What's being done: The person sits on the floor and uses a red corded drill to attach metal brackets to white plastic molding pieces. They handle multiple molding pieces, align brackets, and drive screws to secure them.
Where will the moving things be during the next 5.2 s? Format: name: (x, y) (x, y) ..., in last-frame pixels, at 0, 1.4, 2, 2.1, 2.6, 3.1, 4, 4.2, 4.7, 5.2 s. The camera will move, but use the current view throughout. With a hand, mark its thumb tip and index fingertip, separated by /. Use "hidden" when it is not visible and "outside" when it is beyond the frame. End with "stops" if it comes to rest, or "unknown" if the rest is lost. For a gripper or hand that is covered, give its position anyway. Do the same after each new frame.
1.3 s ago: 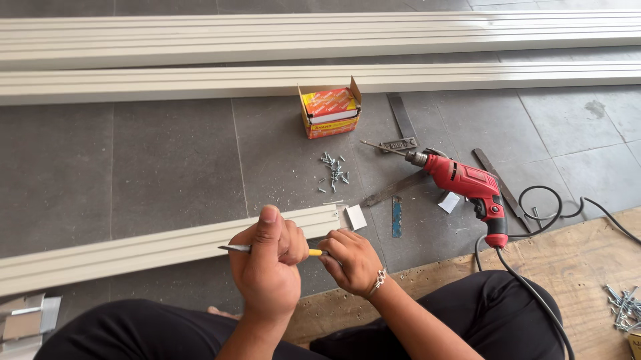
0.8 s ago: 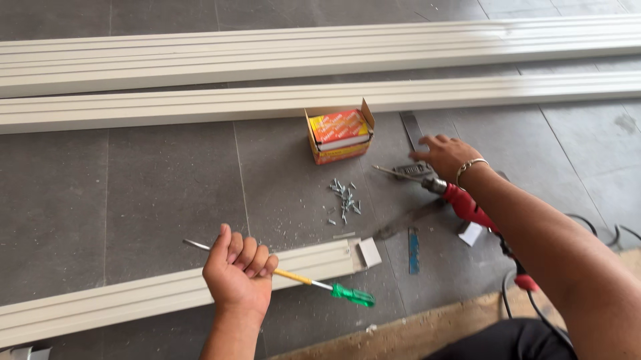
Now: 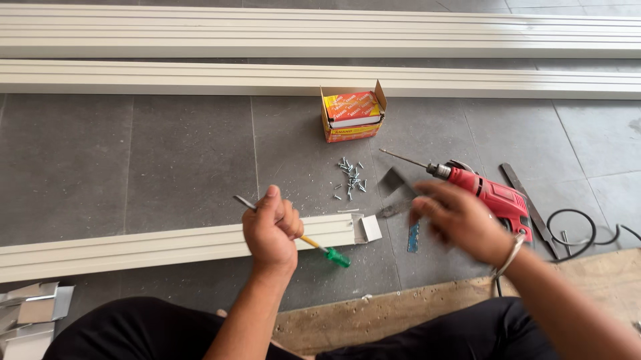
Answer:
red corded drill: (491, 196) (495, 198) (600, 176) (633, 199) (502, 202) (504, 198) (498, 196) (498, 194) (495, 197) (561, 196)
green-handled screwdriver: (306, 239) (281, 272) stops
metal try square: (399, 190) (409, 263) stops
blue saw blade piece: (413, 237) (413, 237) (423, 221) (420, 225) (434, 231) (439, 232) (429, 227) (430, 229) (447, 250) (288, 201)
left hand: (269, 187)/(269, 224) (283, 263)/(251, 254) (413, 231)/(403, 218) (416, 234)/(408, 225) (440, 238)/(437, 227) (451, 241)/(454, 231) (443, 235)/(442, 227) (445, 237)/(447, 228) (476, 254)/(473, 246) (295, 195)/(278, 177)
right hand: (421, 199)/(414, 190) (513, 195)/(519, 211) (591, 218)/(527, 198) (598, 232)/(536, 199) (523, 229)/(475, 206) (526, 229)/(478, 208) (519, 226)/(471, 208) (520, 227)/(471, 209) (517, 226)/(469, 206) (595, 230)/(530, 195)

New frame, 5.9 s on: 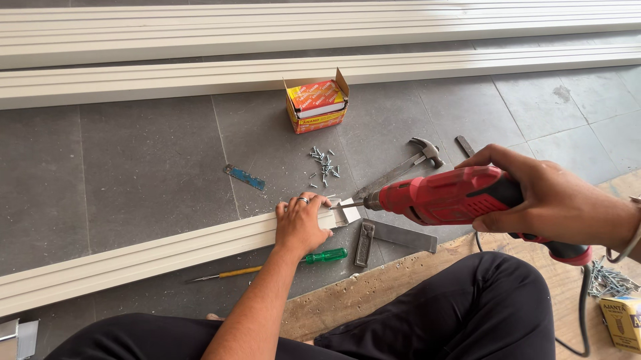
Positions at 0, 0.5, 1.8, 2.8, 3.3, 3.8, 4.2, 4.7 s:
red corded drill: (451, 197) (425, 200) (410, 189) (437, 193) (454, 187) (453, 188) (458, 187) (463, 187)
blue saw blade piece: (244, 177) (244, 177) (244, 177) (242, 177) (242, 172) (435, 214) (419, 215) (417, 218)
left hand: (330, 237)/(327, 205) (320, 233)/(326, 206) (319, 229)/(327, 204) (254, 171)/(219, 174) (247, 175)/(239, 174) (448, 220)/(446, 212) (421, 216)/(414, 210) (419, 218)/(415, 211)
right hand: (468, 224)/(467, 175) (453, 240)/(420, 177) (422, 221)/(402, 171) (466, 211)/(437, 197) (487, 213)/(440, 189) (480, 211)/(434, 188) (487, 211)/(437, 187) (493, 212)/(438, 187)

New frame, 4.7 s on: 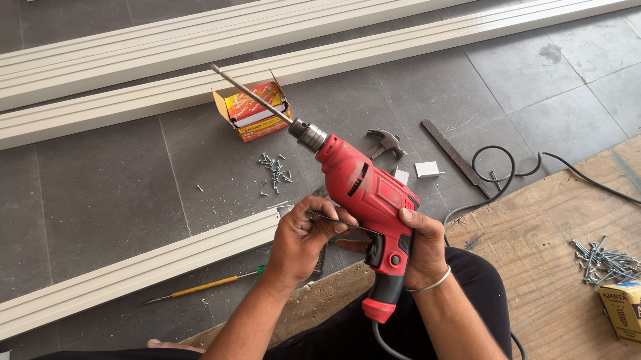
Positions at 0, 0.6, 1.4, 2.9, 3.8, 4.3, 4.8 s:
red corded drill: (369, 188) (426, 172) (445, 180) (426, 184) (426, 184) (426, 184) (422, 167)
blue saw blade piece: (343, 222) (204, 210) (190, 213) stops
small metal angle bracket: (303, 215) (303, 215) (303, 215) (288, 222) (255, 220) (254, 212) (254, 212)
white grooved molding piece: (145, 269) (145, 269) (151, 270) (127, 276) (95, 283) stops
left hand: (343, 223)/(337, 216) (206, 205)/(189, 201) (312, 230)/(297, 200) (286, 247)/(273, 205) (267, 222)/(262, 217) (209, 189)/(196, 182) (205, 180)/(205, 180)
right hand: (407, 211)/(363, 186) (463, 197)/(420, 169) (464, 177)/(444, 178) (290, 221)/(290, 220) (305, 193)/(305, 193) (490, 185)/(482, 203) (459, 167)/(452, 181)

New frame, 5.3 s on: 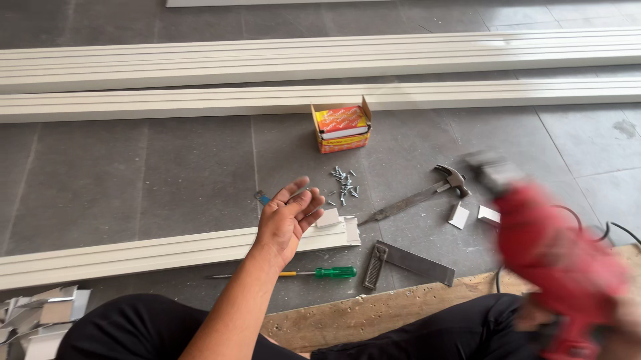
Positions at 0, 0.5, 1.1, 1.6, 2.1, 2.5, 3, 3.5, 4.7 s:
red corded drill: (556, 260) (412, 259) (416, 267) (457, 249) (581, 255) (545, 264) (529, 257) (532, 251) (460, 235)
small metal angle bracket: (327, 217) (327, 217) (327, 217) (329, 220) (341, 230) (343, 231) (348, 242) (344, 234) (345, 237)
white grooved molding piece: (178, 251) (178, 251) (178, 251) (178, 251) (178, 251) (178, 251) (178, 251) (178, 251) (216, 246)
small silver screw: (279, 183) (275, 184) (280, 199) (313, 142) (379, 181) (369, 174) (374, 177) (373, 223) (350, 233)
left hand: (305, 195)/(306, 184) (267, 182)/(272, 184) (275, 193)/(279, 197) (327, 222)/(313, 200) (333, 237)/(336, 216) (337, 239)/(340, 216) (346, 260)/(341, 236) (344, 247)/(343, 239) (342, 248)/(346, 242)
right hand: (564, 254)/(517, 237) (450, 276)/(416, 265) (449, 290)/(421, 274) (502, 281)/(462, 254) (620, 298)/(573, 276) (600, 299)/(555, 277) (572, 285)/(533, 269) (575, 295)/(559, 248) (512, 296)/(480, 228)

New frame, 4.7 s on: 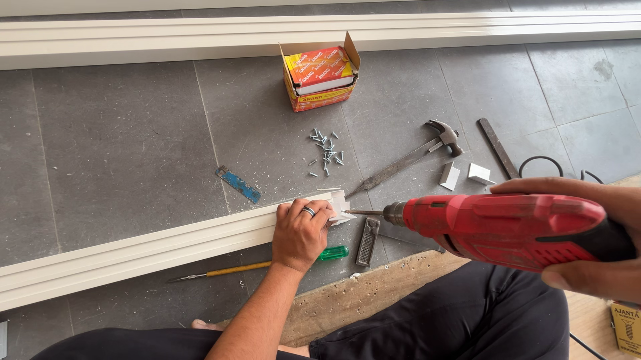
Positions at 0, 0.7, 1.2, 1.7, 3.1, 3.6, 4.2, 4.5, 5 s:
red corded drill: (506, 230) (484, 232) (486, 234) (481, 233) (536, 231) (516, 231) (513, 231) (487, 245) (482, 239)
white grooved molding piece: (172, 247) (149, 258) (155, 255) (159, 255) (159, 255) (163, 253) stops
right hand: (539, 280)/(496, 200) (509, 286)/(470, 199) (515, 290)/(475, 203) (516, 287)/(472, 201) (552, 273)/(535, 204) (529, 276)/(509, 215) (518, 272)/(502, 212) (518, 294)/(478, 205) (519, 292)/(478, 202)

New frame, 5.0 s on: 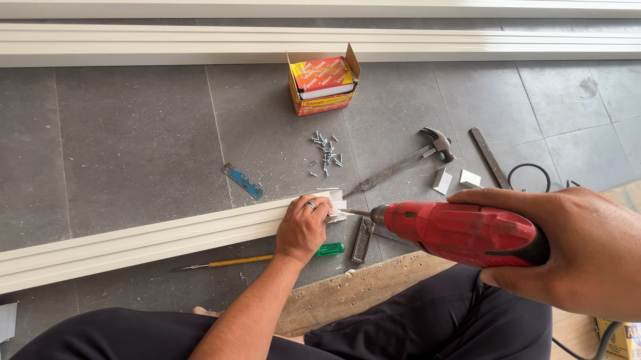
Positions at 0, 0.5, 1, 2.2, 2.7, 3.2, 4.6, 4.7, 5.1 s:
red corded drill: (466, 233) (463, 234) (463, 232) (488, 229) (478, 232) (512, 223) (528, 228) (529, 228) (521, 226)
small metal angle bracket: (334, 207) (334, 206) (334, 206) (332, 205) (332, 205) (318, 199) (335, 207) stops
small silver screw: (340, 210) (341, 210) (342, 210) (345, 209) (343, 212) (340, 190) (350, 178) stops
left hand: (327, 217)/(329, 211) (325, 217)/(330, 211) (326, 215)/(329, 210) (325, 216)/(328, 211) (325, 216)/(328, 211) (319, 208)/(309, 206) (337, 226)/(333, 191) (337, 224)/(334, 193) (337, 225)/(339, 189)
right hand: (497, 279)/(463, 200) (491, 280)/(456, 199) (496, 279)/(461, 200) (498, 279)/(487, 204) (480, 278)/(478, 207) (523, 269)/(507, 200) (543, 279)/(534, 222) stops

